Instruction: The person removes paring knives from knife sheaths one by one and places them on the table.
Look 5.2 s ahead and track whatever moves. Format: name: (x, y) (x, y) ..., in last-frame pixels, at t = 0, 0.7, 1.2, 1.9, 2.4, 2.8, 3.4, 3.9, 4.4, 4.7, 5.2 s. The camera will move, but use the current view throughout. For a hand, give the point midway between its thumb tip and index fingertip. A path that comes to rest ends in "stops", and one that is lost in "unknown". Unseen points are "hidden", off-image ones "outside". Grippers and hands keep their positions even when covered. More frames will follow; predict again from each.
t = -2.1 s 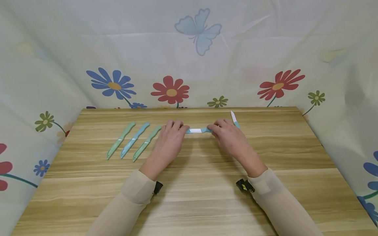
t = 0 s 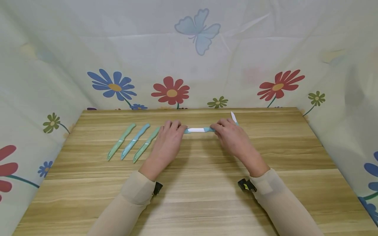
blue-handled paring knife: (207, 130) (208, 128) (213, 125) (218, 120) (220, 120) stops
blue knife sheath: (184, 131) (183, 130) (183, 129) (186, 128) (195, 123) (201, 120) (208, 118) (212, 119) hidden hidden hidden
left hand: (180, 130) (178, 130) (178, 129) (180, 127) (189, 124) (192, 122) (200, 121) (204, 123) (207, 122) stops
right hand: (209, 130) (211, 129) (215, 127) (220, 123) (221, 124) (220, 127) stops

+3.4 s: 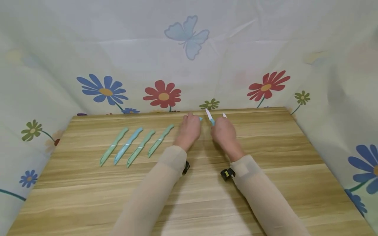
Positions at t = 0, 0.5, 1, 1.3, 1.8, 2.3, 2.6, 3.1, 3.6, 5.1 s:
left hand: (193, 123) (197, 124) (200, 124) (200, 124) (200, 125) (199, 127) (198, 123) (194, 124) (186, 129) (154, 142)
right hand: (211, 129) (211, 129) (212, 129) (210, 128) (211, 130) (211, 129) (209, 127) (207, 123) (201, 125) (167, 129)

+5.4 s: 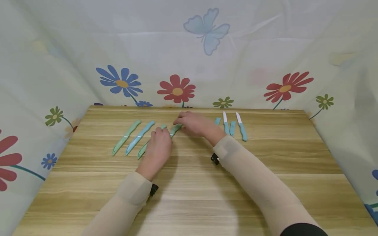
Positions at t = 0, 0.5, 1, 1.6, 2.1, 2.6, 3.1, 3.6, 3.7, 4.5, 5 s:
green-handled paring knife: (174, 130) (174, 132) (174, 133) (175, 132) (178, 128) (184, 125) (193, 123) (200, 124) (200, 124) (201, 127) (202, 127)
green knife sheath: hidden hidden hidden hidden (175, 131) (180, 128) (188, 125) (194, 125) stops
left hand: (165, 137) (165, 137) (165, 139) (166, 137) (168, 133) (173, 128) (181, 126) (187, 125) stops
right hand: (175, 127) (172, 130) (172, 131) (174, 130) (178, 127) (184, 123) (194, 121) (202, 123) (204, 124) (204, 126) (204, 127)

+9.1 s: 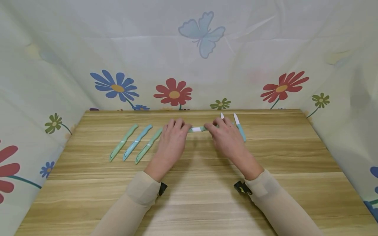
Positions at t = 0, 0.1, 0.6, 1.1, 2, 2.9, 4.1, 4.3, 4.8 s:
green-handled paring knife: (203, 128) (203, 128) (204, 129) (205, 128) (206, 128) (210, 126) (208, 121) (207, 120) (204, 119)
green knife sheath: (190, 130) (190, 130) (189, 130) (188, 130) (186, 129) (185, 127) (190, 121) (191, 118) (195, 117)
left hand: (185, 129) (185, 129) (184, 129) (183, 128) (180, 128) (178, 127) (183, 122) (184, 121) (188, 121)

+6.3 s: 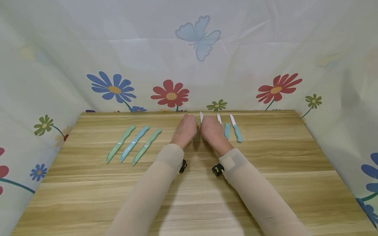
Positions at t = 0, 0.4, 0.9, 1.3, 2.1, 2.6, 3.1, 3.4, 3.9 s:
left hand: (190, 126) (189, 124) (184, 121) (178, 126) (150, 138) (142, 146) (140, 148) stops
right hand: (201, 128) (201, 125) (196, 120) (190, 120) (168, 130) (156, 134) (149, 137) (148, 139) (147, 141)

